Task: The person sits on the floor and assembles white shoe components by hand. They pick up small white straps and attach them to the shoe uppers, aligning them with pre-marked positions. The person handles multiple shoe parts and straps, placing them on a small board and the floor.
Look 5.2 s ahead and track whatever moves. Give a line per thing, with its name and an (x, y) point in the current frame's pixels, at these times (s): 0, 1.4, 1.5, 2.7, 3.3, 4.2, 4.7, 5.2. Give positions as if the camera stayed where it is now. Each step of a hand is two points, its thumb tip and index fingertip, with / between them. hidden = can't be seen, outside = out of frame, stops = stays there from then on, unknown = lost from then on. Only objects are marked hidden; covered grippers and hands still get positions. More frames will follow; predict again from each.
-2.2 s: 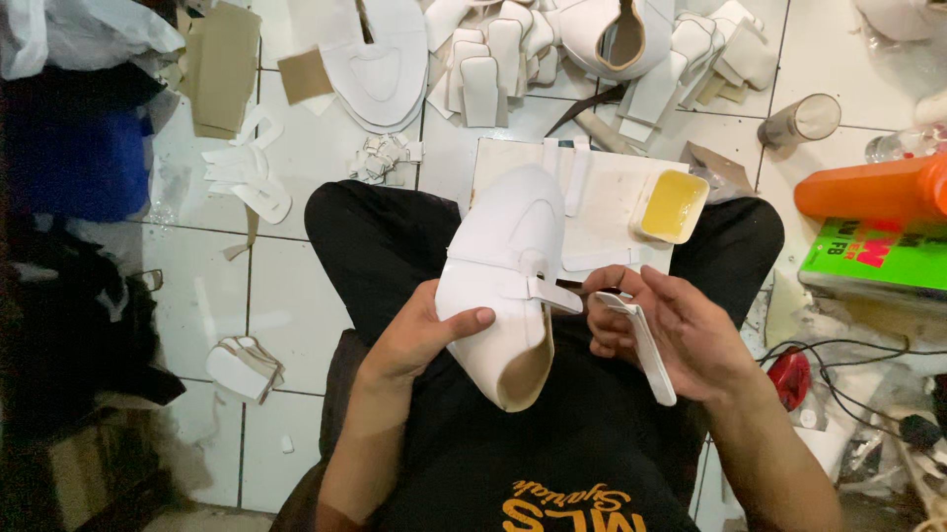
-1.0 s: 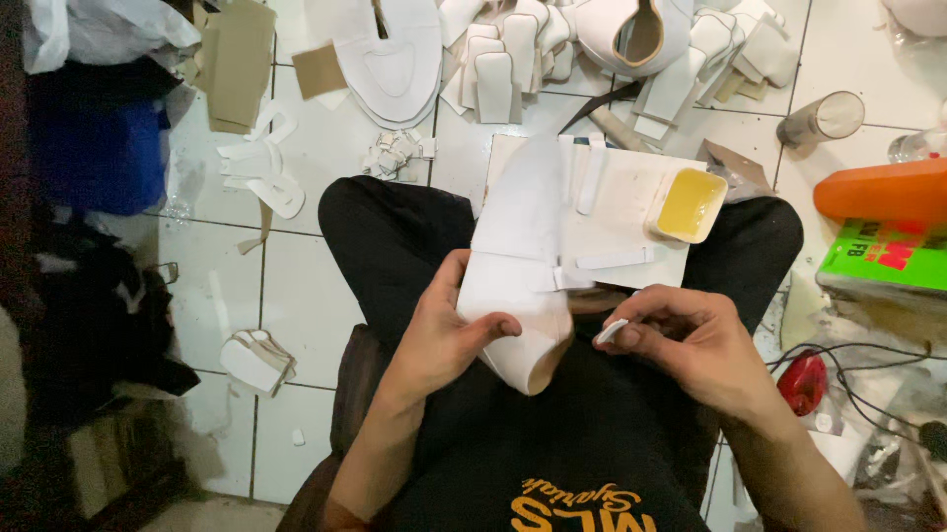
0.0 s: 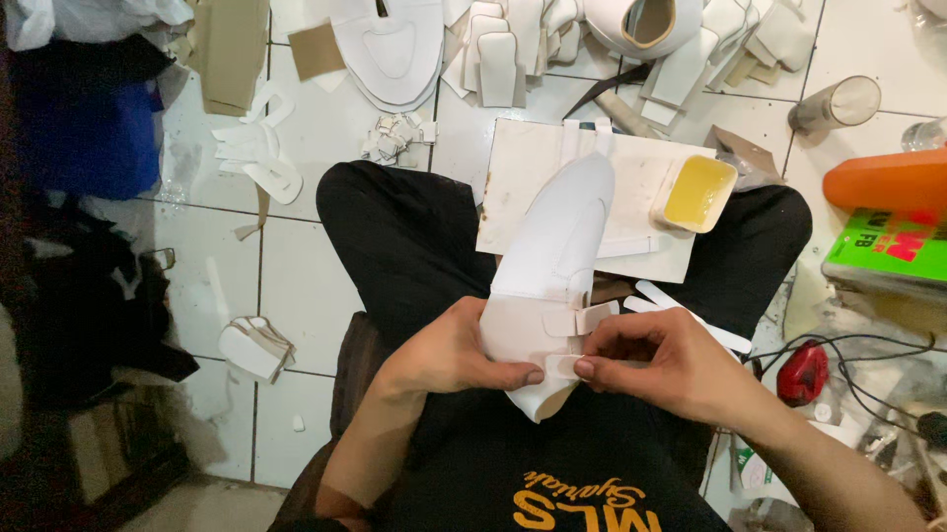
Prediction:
white shoe upper: (547, 284) (572, 215) (569, 214) (530, 192) (493, 204) (478, 225) (472, 226) (446, 242)
white strap: (574, 365) (607, 318) (604, 310) (623, 261) (599, 192) (588, 213) (583, 211) (537, 228)
left hand: (546, 381)/(541, 350) (565, 338)/(574, 291) (572, 331)/(578, 277) (567, 297)/(551, 226) (545, 273)/(535, 222) (547, 268)/(482, 222) (548, 263)/(475, 222) (514, 282)/(455, 244)
right hand: (582, 372)/(579, 369) (597, 317)/(601, 318) (594, 313)/(597, 314) (633, 277)/(629, 237) (574, 258)/(598, 265) (577, 274)/(590, 286) (571, 267)/(575, 268) (512, 293)/(524, 253)

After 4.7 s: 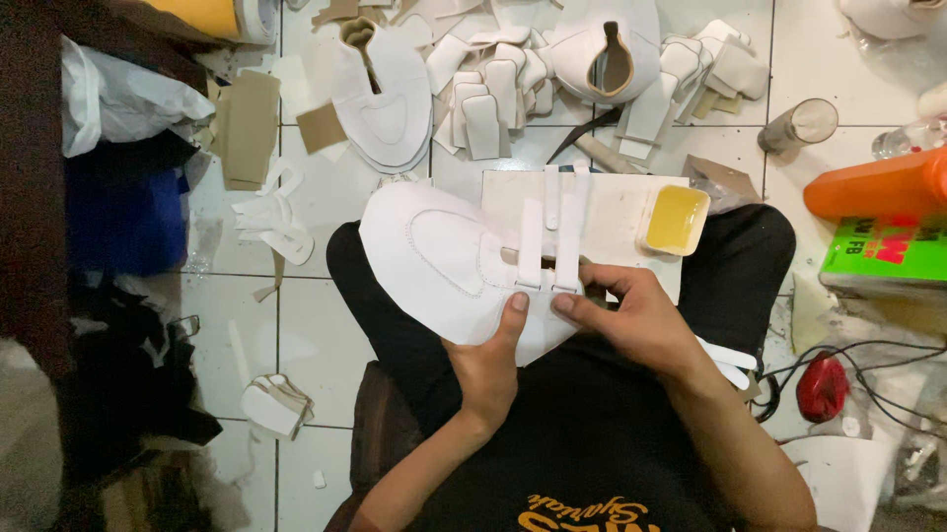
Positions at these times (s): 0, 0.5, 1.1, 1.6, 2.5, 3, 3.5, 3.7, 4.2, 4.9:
white shoe upper: (468, 269) (446, 286) (456, 245) (417, 216) (458, 180) (516, 197) (522, 182) stops
white shoe upper: (605, 47) (605, 47) (605, 47) (605, 47) (605, 47) (605, 47) (605, 47) (605, 47) (605, 47) (643, 10)
white strap: (567, 247) (527, 266) (529, 243) (416, 212) (439, 188) (519, 194) stops
white strap: (582, 179) (582, 179) (582, 179) (582, 179) (568, 183) (622, 259) (642, 259) (676, 257) (759, 225) (881, 239)
left hand: (536, 297)/(467, 266) (510, 318)/(453, 287) (494, 281)/(463, 241) (382, 247)/(394, 233) (404, 202)/(415, 197) (464, 178)/(468, 180) (580, 269)/(596, 254) (631, 301)/(630, 292) (687, 286)/(684, 280) (645, 36)/(639, 29)
right hand: (556, 299)/(561, 299) (506, 327)/(513, 289) (512, 312)/(516, 283) (467, 320)/(468, 284) (566, 190)/(586, 170) (624, 253)/(633, 223) (624, 259)/(653, 212) (626, 281)/(730, 199) (718, 257)/(714, 220) (825, 267)/(808, 223)

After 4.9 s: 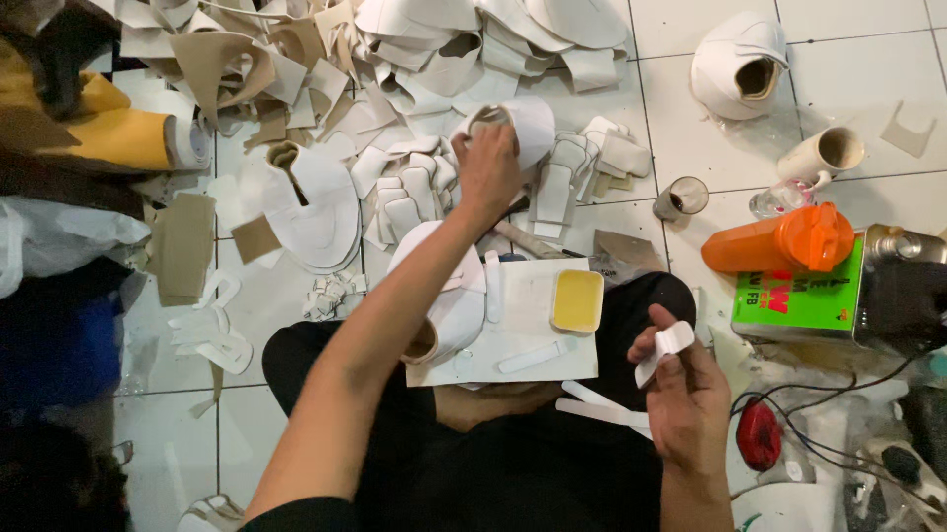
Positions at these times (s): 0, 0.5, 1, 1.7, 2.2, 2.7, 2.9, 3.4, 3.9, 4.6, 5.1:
white shoe upper: (515, 133) (447, 468) (478, 421) (428, 420) (433, 416) (425, 426) (436, 420) (429, 435) (431, 441) stops
white strap: (664, 352) (552, 461) (502, 441) (498, 425) (462, 452) (494, 430) (490, 431) (461, 456) (472, 463) (480, 459) (480, 454)
left hand: (519, 154)/(514, 148) (424, 355)/(419, 378) (426, 393)/(420, 360) (430, 420)/(330, 369) (440, 441)/(435, 442) (414, 419)/(364, 383) (410, 415)/(410, 365) (423, 447)/(438, 433) (438, 463)/(438, 434) (438, 463)/(436, 428) (432, 461)/(434, 425)
right hand: (669, 357)/(659, 313) (519, 477)/(515, 458) (481, 453)/(486, 429) (491, 435)/(497, 411) (455, 464)/(457, 447) (495, 435)/(493, 422) (490, 437)/(484, 426) (471, 462)/(472, 444) (471, 468)/(475, 454) (474, 467)/(489, 458) (473, 462)/(491, 454)

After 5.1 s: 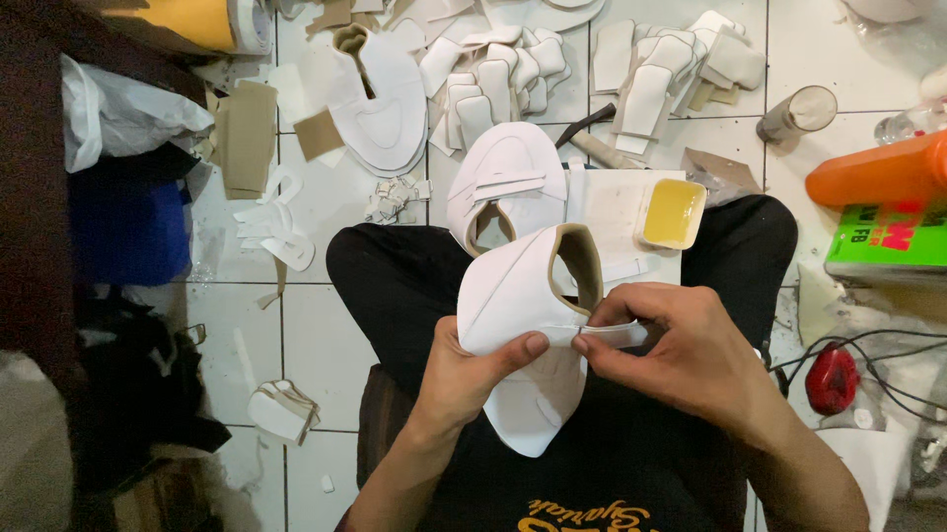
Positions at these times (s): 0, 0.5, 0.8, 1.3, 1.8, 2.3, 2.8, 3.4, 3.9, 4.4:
white shoe upper: (507, 183) (507, 183) (507, 183) (507, 183) (507, 183) (507, 183) (491, 196) (451, 160) (470, 150) (483, 182)
white shoe upper: (525, 330) (521, 329) (531, 332) (582, 298) (643, 308) (611, 309) (645, 296) (651, 295) (629, 345) (661, 319)
white strap: (509, 188) (509, 188) (509, 188) (509, 188) (509, 188) (509, 188) (502, 191) (452, 182) (484, 133) (491, 158)
white strap: (599, 335) (592, 316) (588, 306) (678, 343) (715, 370) (690, 346) (718, 329) hidden hidden (738, 342)
left hand: (539, 342)/(536, 310) (526, 325)/(521, 294) (546, 301)/(528, 291) (603, 361)/(600, 337) (640, 383)/(651, 352) (605, 357)/(615, 325) (518, 269)/(496, 234) (344, 189)/(362, 178) (383, 163)/(399, 141) (499, 224)/(482, 224)
right hand: (582, 347)/(602, 341) (575, 328)/(586, 326) (572, 312)/(577, 306) (633, 355)/(642, 327) (677, 375)/(686, 350) (648, 359)/(672, 354) (683, 328)/(707, 334) (685, 364)/(708, 331) (661, 387)/(663, 337) (696, 354)/(717, 317)

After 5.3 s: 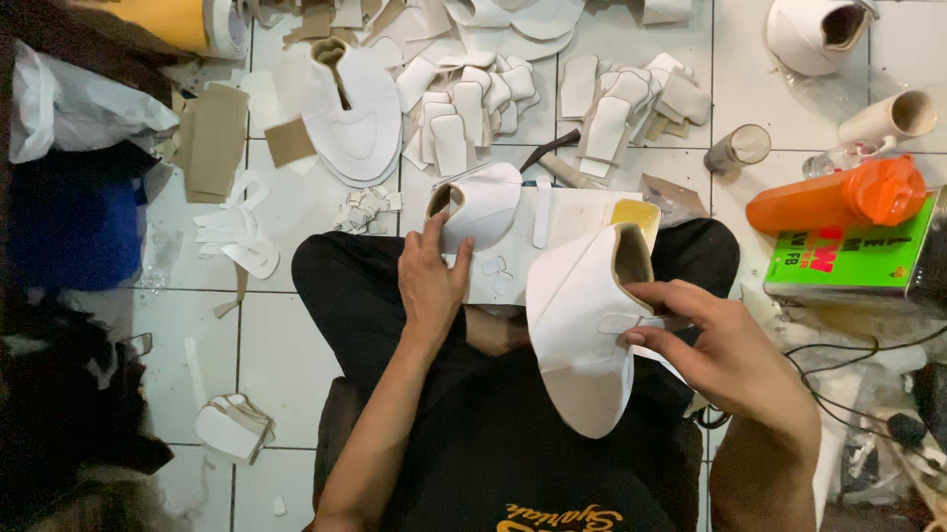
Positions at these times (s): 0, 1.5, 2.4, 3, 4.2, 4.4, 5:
white shoe upper: (587, 325) (616, 325) (548, 318) (546, 338) (434, 304) (446, 309) (491, 320)
white strap: (645, 324) (685, 332) (599, 297) (593, 299) (411, 224) (435, 228) (560, 280)
white strap: (542, 213) (542, 213) (542, 213) (542, 213) (544, 215) (558, 194) (590, 335)
left hand: (469, 241)/(446, 214) (472, 224)/(462, 210) (557, 295)/(549, 289) (565, 296)/(541, 291) (392, 316)/(388, 273) (405, 304)/(408, 267) (503, 355)/(508, 329)
right hand: (632, 337)/(626, 295) (665, 339)/(669, 303) (584, 322)/(577, 278) (583, 312)/(574, 284) (539, 197)/(560, 189) (546, 185)/(562, 183) (578, 348)/(587, 321)

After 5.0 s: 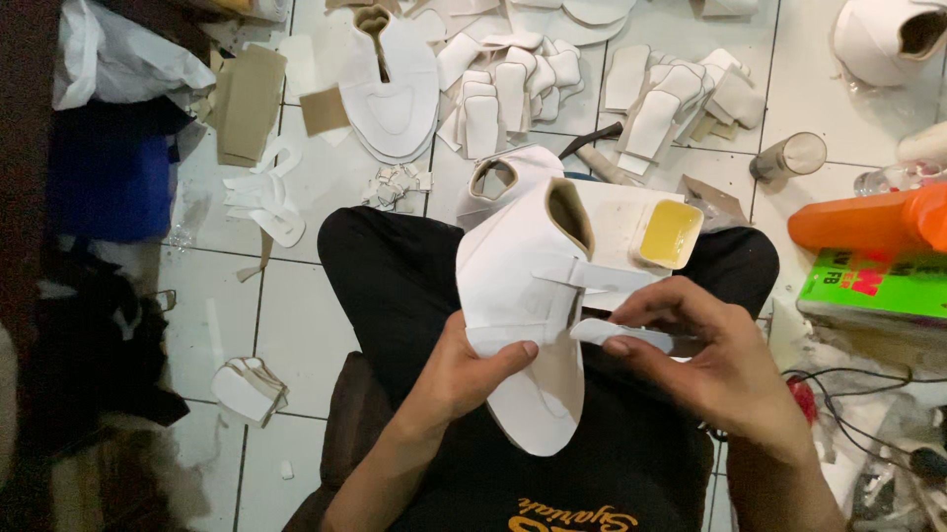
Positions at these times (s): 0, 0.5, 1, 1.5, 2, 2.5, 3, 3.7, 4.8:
white shoe upper: (522, 310) (541, 324) (542, 333) (544, 337) (543, 339) (541, 341) (544, 344) (529, 334) (546, 347)
white strap: (599, 276) (604, 301) (611, 310) (614, 313) (615, 311) (598, 311) (600, 314) (593, 299) (597, 318)
white strap: (624, 335) (602, 345) (610, 351) (613, 354) (612, 354) (614, 350) (619, 354) (575, 340) (609, 362)
left hand: (533, 348)/(538, 321) (552, 366)/(557, 345) (556, 366)/(566, 345) (562, 376)/(568, 346) (554, 359)/(556, 341) (550, 353)/(548, 337) (540, 351)/(548, 349) (537, 346)/(529, 372) (543, 353)/(545, 362)
right hand: (613, 348)/(625, 322) (587, 353)/(590, 341) (588, 361)/(586, 346) (592, 366)/(589, 353) (586, 364)/(591, 346) (591, 361)/(602, 351) (594, 368)/(588, 347) (587, 351)/(578, 335) (587, 370)/(595, 365)

